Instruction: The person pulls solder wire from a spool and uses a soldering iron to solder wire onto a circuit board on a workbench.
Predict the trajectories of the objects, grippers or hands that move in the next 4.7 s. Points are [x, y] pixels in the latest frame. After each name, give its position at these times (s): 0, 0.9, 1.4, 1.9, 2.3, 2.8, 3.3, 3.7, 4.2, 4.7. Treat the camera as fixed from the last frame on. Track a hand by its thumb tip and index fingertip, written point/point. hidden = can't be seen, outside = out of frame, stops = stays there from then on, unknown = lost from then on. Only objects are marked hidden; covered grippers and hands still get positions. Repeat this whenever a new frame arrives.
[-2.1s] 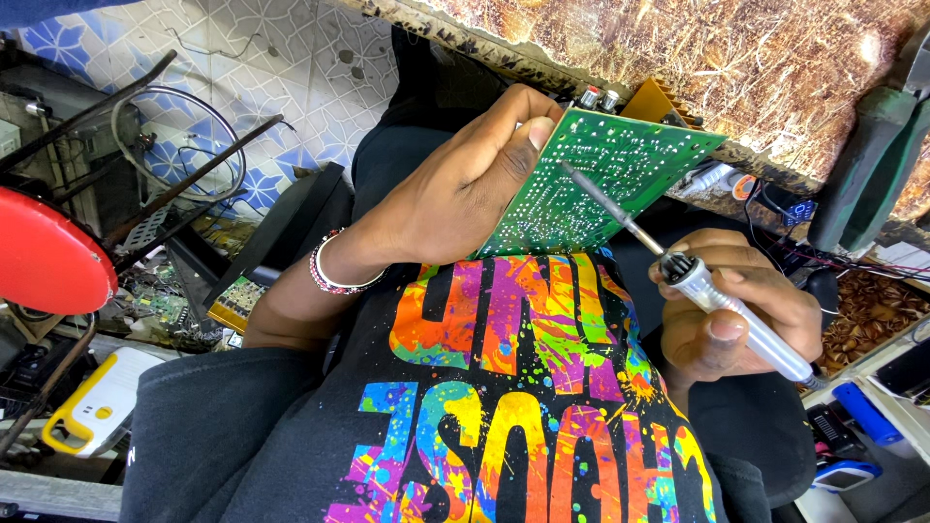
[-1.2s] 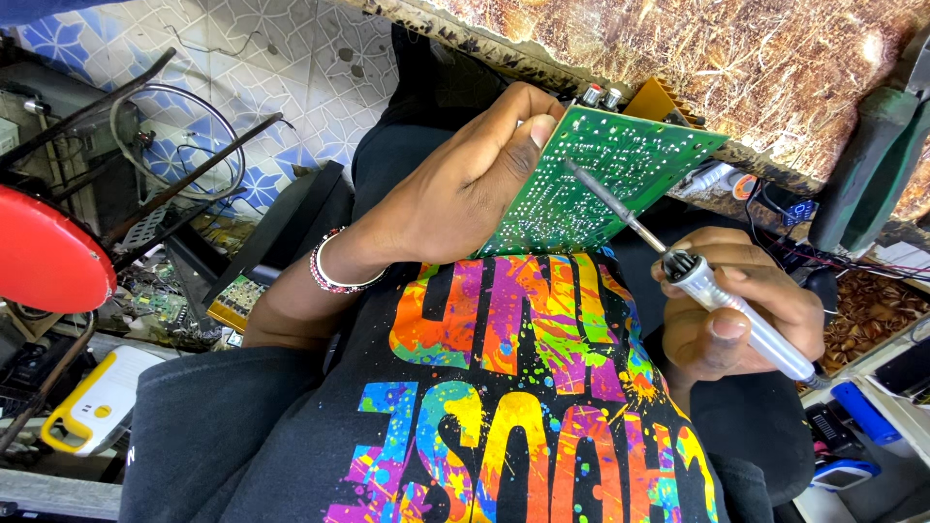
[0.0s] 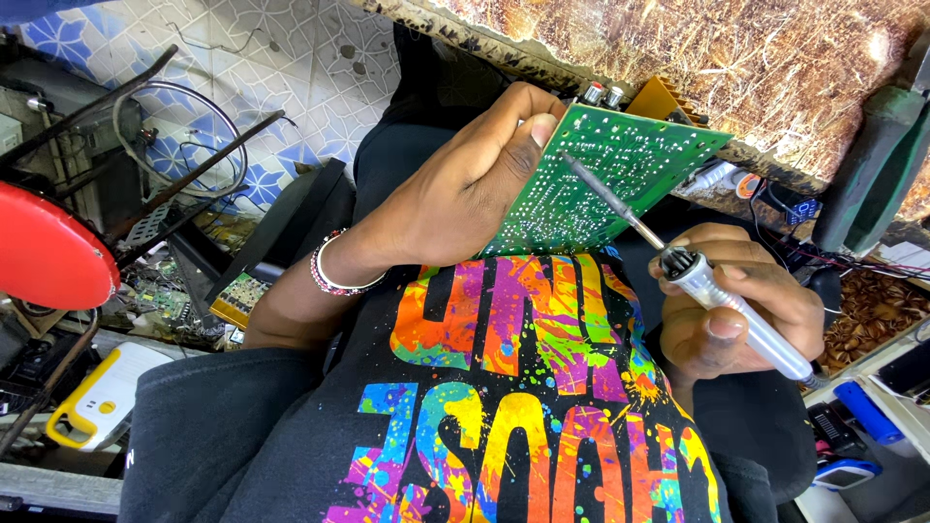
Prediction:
soldering iron: [699, 280] [697, 283] [699, 284] [696, 284] [700, 280] [705, 284] [714, 294] [815, 201] [757, 116] [762, 123]
small metal potentiometer: hidden hidden hidden hidden hidden hidden [547, 119] [516, 91] [505, 44] hidden
left hand: [542, 126]/[566, 146] [542, 125]/[566, 146] [543, 125]/[568, 140] [543, 127]/[566, 143] [541, 127]/[563, 146] [542, 126]/[561, 146] [537, 120]/[556, 134] [500, 92]/[534, 89] [485, 40]/[520, 26] outside/[464, 52]
right hand: [728, 325]/[721, 277] [729, 323]/[721, 275] [728, 326]/[723, 276] [731, 323]/[723, 276] [734, 322]/[725, 275] [740, 325]/[730, 277] [751, 339]/[742, 295] [781, 232]/[799, 191] [699, 160]/[706, 134] [708, 159]/[718, 142]

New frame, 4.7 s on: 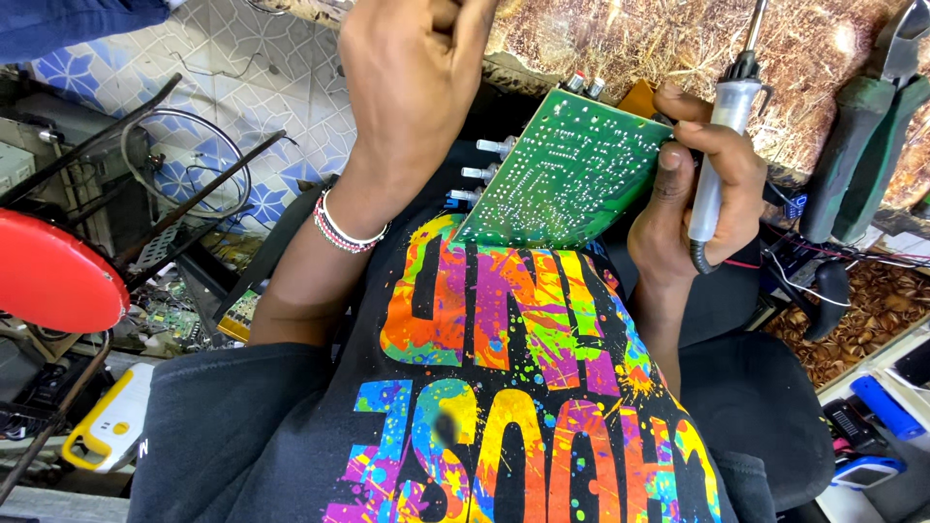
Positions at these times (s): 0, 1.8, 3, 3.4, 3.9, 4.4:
green circuit board: [574, 170] [551, 185] [564, 168] stops
soldering iron: [729, 113] [856, 202] [682, 270] [675, 270] [695, 242] [693, 253]
left hand: outside/[443, 62] [480, 136]/[506, 137] [484, 132]/[510, 141] stops
right hand: [682, 151]/[690, 134] [883, 236]/[875, 172] [715, 294]/[722, 257] [710, 303]/[716, 266] [752, 271]/[731, 232] [748, 284]/[724, 244]

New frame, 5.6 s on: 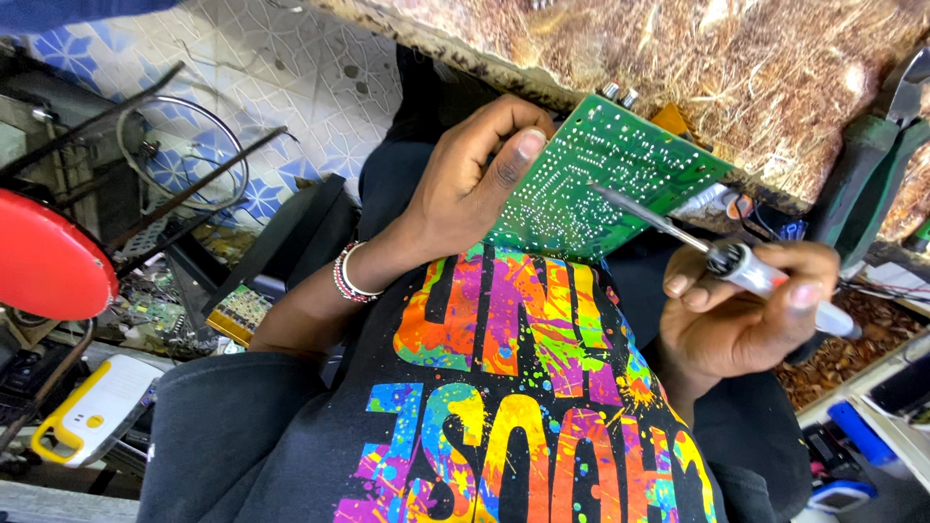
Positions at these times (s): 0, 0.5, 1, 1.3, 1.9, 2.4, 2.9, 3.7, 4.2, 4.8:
green circuit board: [600, 182] [586, 197] [588, 202] [586, 193] [602, 175] [596, 193] [607, 191] [637, 175] [633, 177] [642, 179]
soldering iron: [743, 269] [825, 221] [888, 289] [856, 276] [840, 258] [734, 259] [715, 279] [706, 293] stops
small metal potentiometer: hidden hidden hidden hidden [521, 115] [533, 124] hidden hidden [570, 144] hidden
left hand: [532, 141]/[542, 154] [507, 124]/[509, 163] [508, 142]/[550, 147] [507, 124]/[481, 163] [515, 126]/[548, 112] [527, 152]/[555, 120] [553, 145]/[526, 180] [562, 139]/[584, 156] [548, 142]/[588, 150] [561, 154]/[585, 153]
right hand: [807, 288]/[766, 269] [747, 274]/[761, 215] [910, 372]/[929, 280] [863, 330]/[889, 256] [861, 306]/[877, 229] [757, 301]/[764, 231] [748, 313]/[748, 261] [734, 317]/[718, 272] [748, 330]/[732, 281] [747, 326]/[729, 278]

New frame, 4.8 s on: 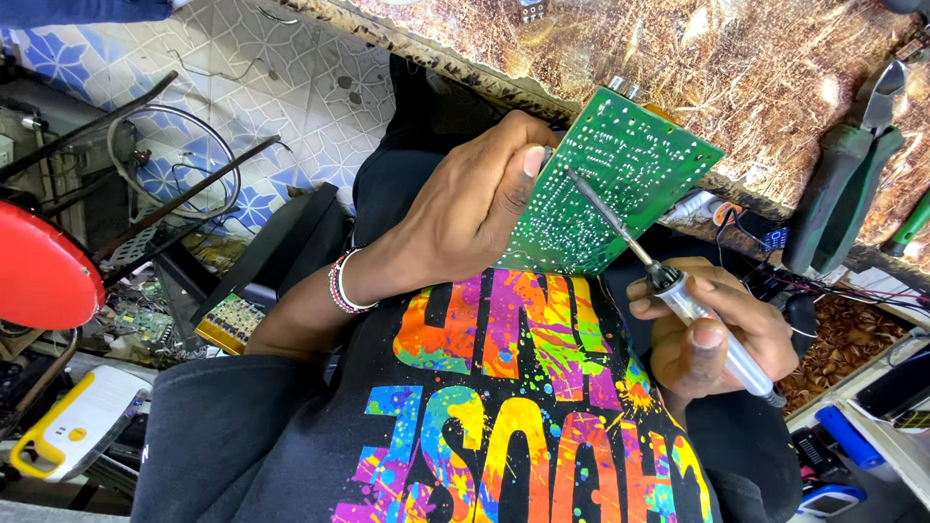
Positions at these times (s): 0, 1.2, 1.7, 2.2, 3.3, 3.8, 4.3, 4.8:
soldering iron: [679, 295] [667, 304] [668, 303] [669, 300] [664, 308] [662, 302] [664, 299] [675, 302]
left hand: [532, 161]/[558, 161] [528, 164]/[547, 163] [526, 164]/[545, 166] [525, 166]/[544, 164] [525, 165]/[541, 167] [524, 160]/[541, 153] [518, 165]/[564, 134] [523, 165]/[559, 165]
right hand: [710, 322]/[696, 278] [702, 336]/[684, 294] [703, 336]/[685, 294] [705, 325]/[689, 283] [700, 338]/[682, 298] [697, 334]/[678, 294] [699, 327]/[680, 287] [708, 330]/[694, 290]

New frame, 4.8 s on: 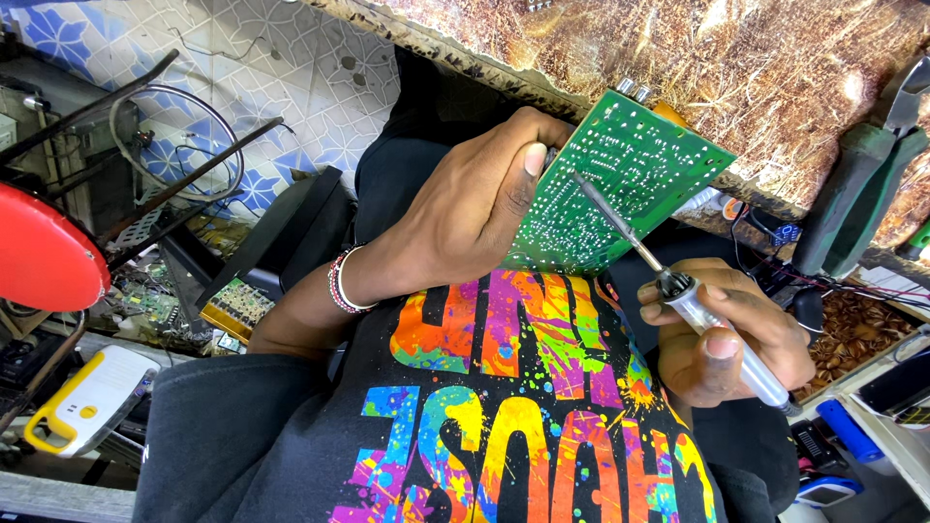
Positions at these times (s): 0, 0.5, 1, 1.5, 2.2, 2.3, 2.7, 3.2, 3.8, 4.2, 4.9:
left hand: [537, 160]/[574, 158] [542, 161]/[564, 162] [538, 160]/[560, 164] [537, 158]/[561, 161] [538, 156]/[557, 154] stops

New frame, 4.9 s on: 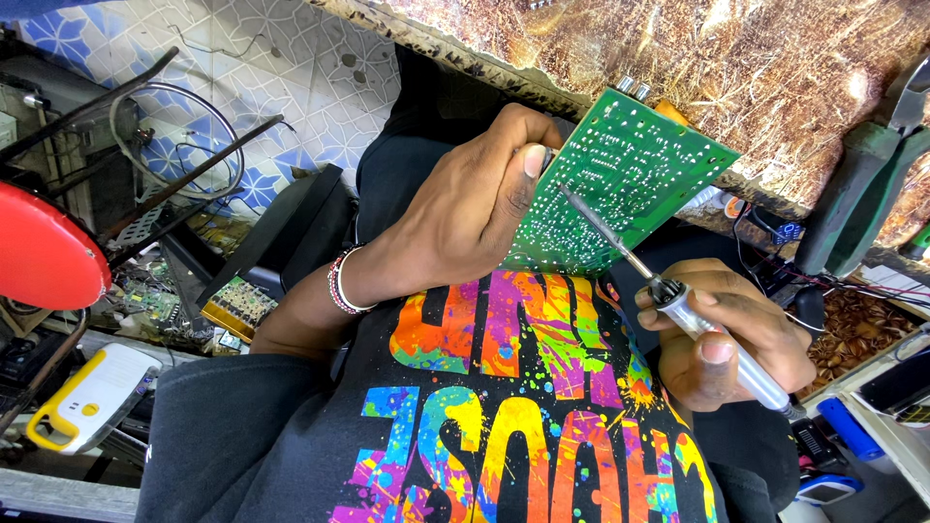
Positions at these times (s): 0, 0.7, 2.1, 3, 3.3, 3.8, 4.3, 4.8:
green circuit board: [616, 183] [616, 182] [617, 183] [598, 179] [595, 176] [592, 174] [591, 174] [624, 173]
soldering iron: [684, 311] [680, 308] [683, 311] [758, 126] [756, 125] [753, 121] [753, 117] [791, 284]
small metal potentiometer: hidden [551, 153] [539, 151] [527, 131] [502, 73] outside outside hidden
left hand: [535, 162]/[558, 152] [537, 161]/[558, 152] [532, 152]/[552, 144] [516, 128]/[547, 127] [487, 82]/[508, 47] [506, 4]/[475, 32] [506, 172]/[515, 202] [525, 151]/[536, 180]
right hand: [721, 344]/[697, 302] [713, 337]/[693, 296] [716, 335]/[693, 294] [702, 187]/[764, 129] [679, 163]/[721, 133] [682, 159]/[720, 131] [677, 157]/[721, 132] [810, 368]/[848, 279]

